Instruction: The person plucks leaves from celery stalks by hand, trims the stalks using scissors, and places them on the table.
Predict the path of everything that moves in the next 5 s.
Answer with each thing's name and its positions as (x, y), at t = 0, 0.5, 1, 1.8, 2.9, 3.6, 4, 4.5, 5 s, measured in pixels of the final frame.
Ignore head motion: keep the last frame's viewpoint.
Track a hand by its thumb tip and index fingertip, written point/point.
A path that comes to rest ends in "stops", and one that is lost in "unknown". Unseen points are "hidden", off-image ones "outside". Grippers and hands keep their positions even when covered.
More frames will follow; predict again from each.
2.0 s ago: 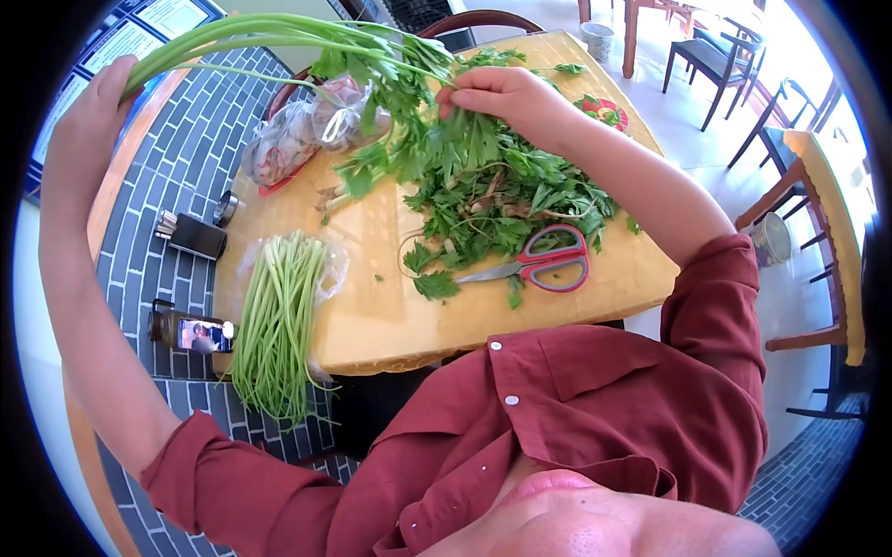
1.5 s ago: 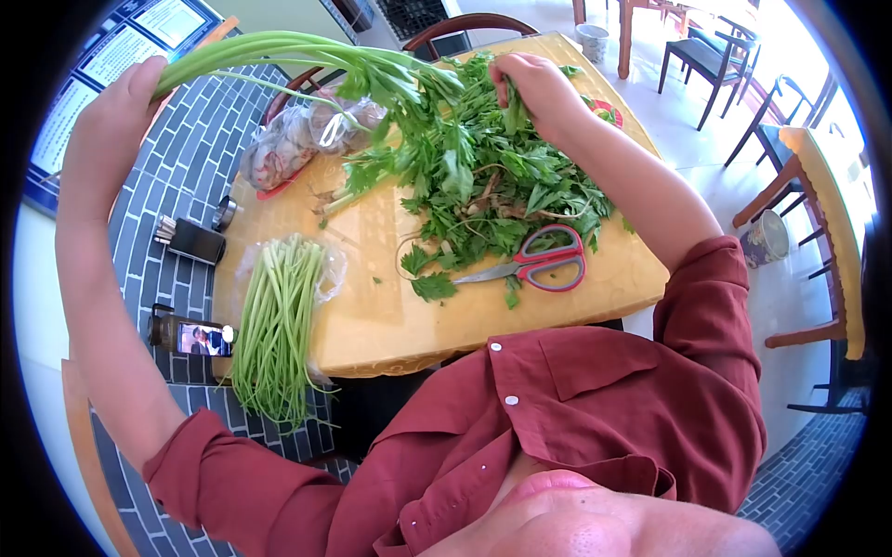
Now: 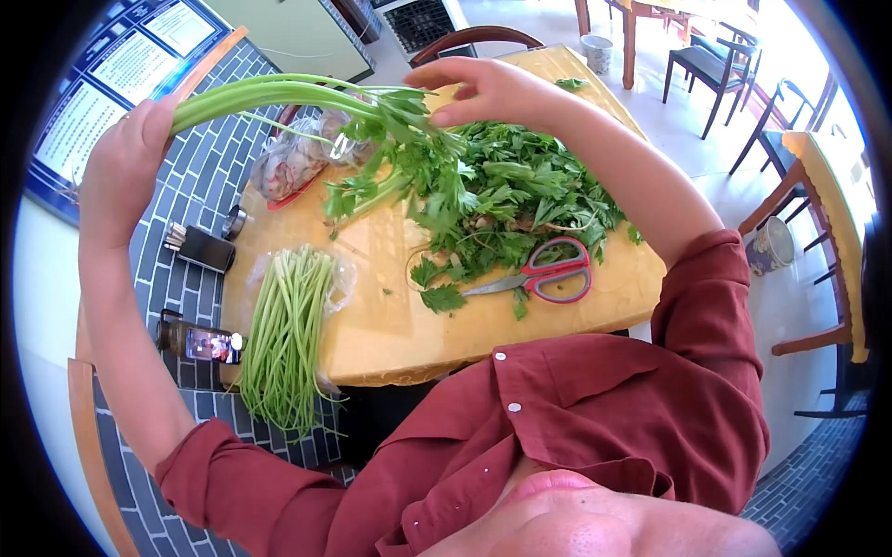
leafy celery bunch: (307, 92) (313, 93) (325, 93) (298, 59) (300, 61) (300, 56) (312, 63) (310, 81) (320, 86)
left hand: (161, 129)/(171, 98) (172, 122)/(183, 90) (182, 116)/(197, 81) (164, 120)/(163, 91) (176, 112)/(175, 87) (144, 122)/(144, 99) (148, 124)/(148, 90) (153, 129)/(155, 93) (168, 121)/(176, 87)
right hand: (435, 117)/(412, 79) (401, 76)/(385, 74) (430, 57)/(430, 52) (402, 129)/(388, 114) (408, 80)/(405, 72) (460, 92)/(450, 83) (439, 90)/(417, 70) (451, 101)/(435, 106) (463, 77)/(461, 85)

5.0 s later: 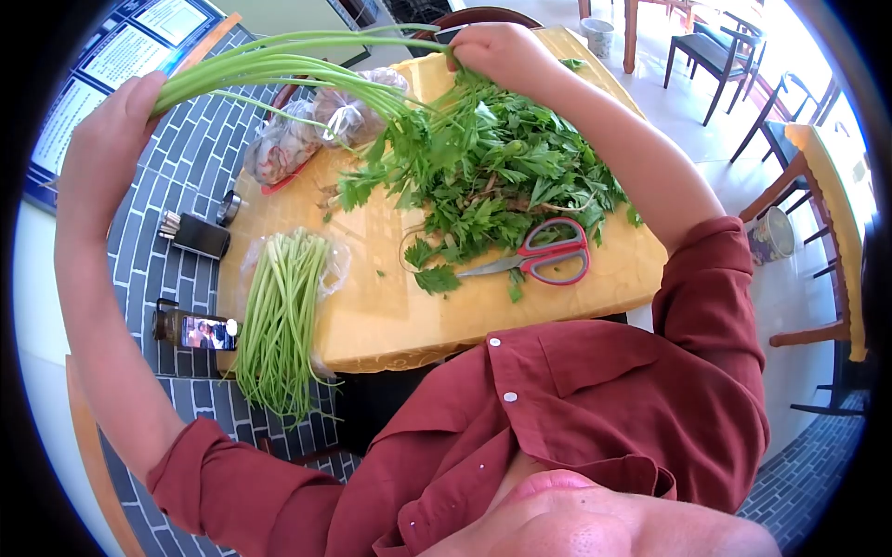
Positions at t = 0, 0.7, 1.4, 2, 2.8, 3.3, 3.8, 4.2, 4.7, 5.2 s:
leafy celery bunch: (307, 65) (299, 55) (295, 52) (306, 24) (295, 36) (300, 51) (303, 44) (302, 49) (308, 58) (286, 27)
left hand: (154, 109)/(161, 75) (125, 114)/(128, 80) (133, 117)/(134, 90) (145, 106)/(145, 75) (144, 110)/(146, 78) (150, 111)/(152, 83) (149, 107)/(149, 79) (146, 112)/(146, 83) (154, 106)/(155, 81) (114, 111)/(115, 84)
right hand: (456, 54)/(455, 62) (467, 125)/(451, 133) (521, 65)/(511, 71) (409, 58)/(413, 25) (419, 65)/(396, 56) (425, 86)/(413, 88) (461, 86)/(438, 94) (457, 87)/(426, 94) (444, 78)/(449, 76) (451, 103)/(448, 82)

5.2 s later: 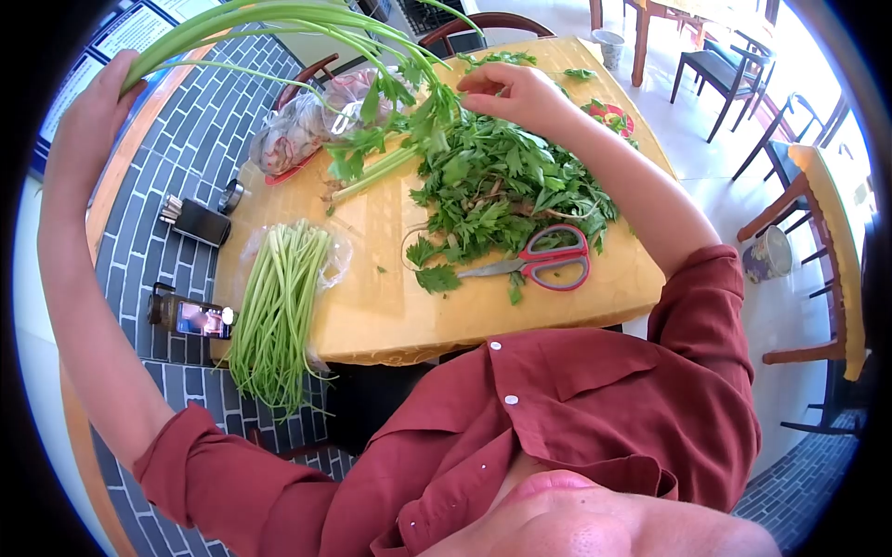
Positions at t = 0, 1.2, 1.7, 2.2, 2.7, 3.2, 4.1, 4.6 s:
leafy celery bunch: (307, 17) (312, 26) (320, 25) (329, 35) (315, 18) (317, 22) (295, 10) (293, 6)
left hand: (128, 87)/(131, 59) (140, 88)/(148, 57) (149, 85)/(158, 54) (143, 82)/(152, 51) (132, 85)/(140, 52) (128, 85)/(138, 53) (115, 85)/(112, 58) (112, 83)/(115, 56)
right hand: (465, 104)/(462, 84) (462, 91)/(450, 106) (470, 92)/(458, 79) (483, 97)/(464, 84) (476, 86)/(469, 85) (483, 86)/(487, 85) (494, 93)/(487, 80) (448, 84)/(437, 81)

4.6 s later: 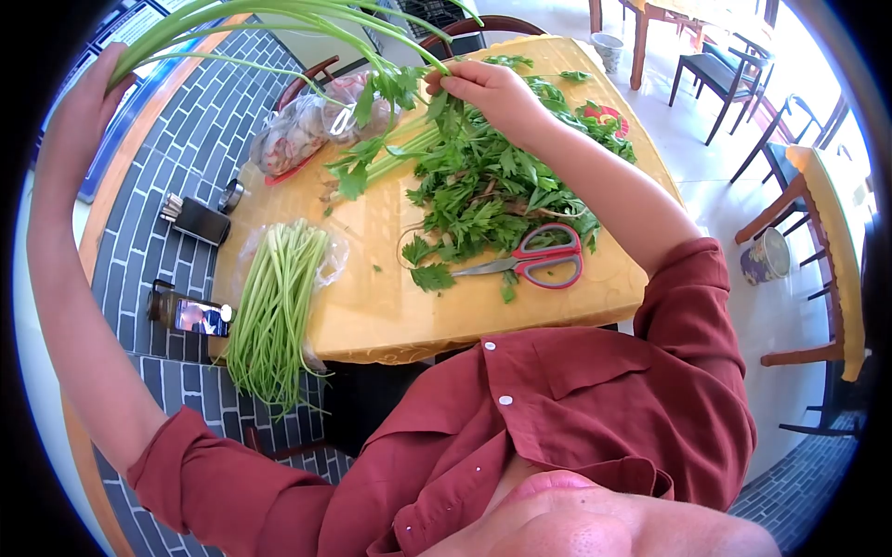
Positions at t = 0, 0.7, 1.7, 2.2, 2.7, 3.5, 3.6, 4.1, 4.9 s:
leafy celery bunch: (293, 10) (299, 16) (289, 7) (267, 18) (265, 8) (293, 14) (290, 17) (297, 12) (319, 26)
left hand: (118, 80)/(121, 54) (142, 78)/(143, 57) (117, 87)/(114, 75) (112, 97)/(108, 74) (112, 96)/(111, 78) (141, 88)/(142, 70) (145, 89)/(143, 75) (138, 85)/(136, 69) (125, 91)/(122, 79)
right hand: (442, 85)/(432, 82) (472, 71)/(474, 62) (513, 88)/(505, 83) (508, 99)/(502, 100) (480, 97)/(471, 70) (408, 88)/(397, 79) (413, 77)/(408, 68) (446, 95)/(437, 84) (460, 84)/(445, 100)

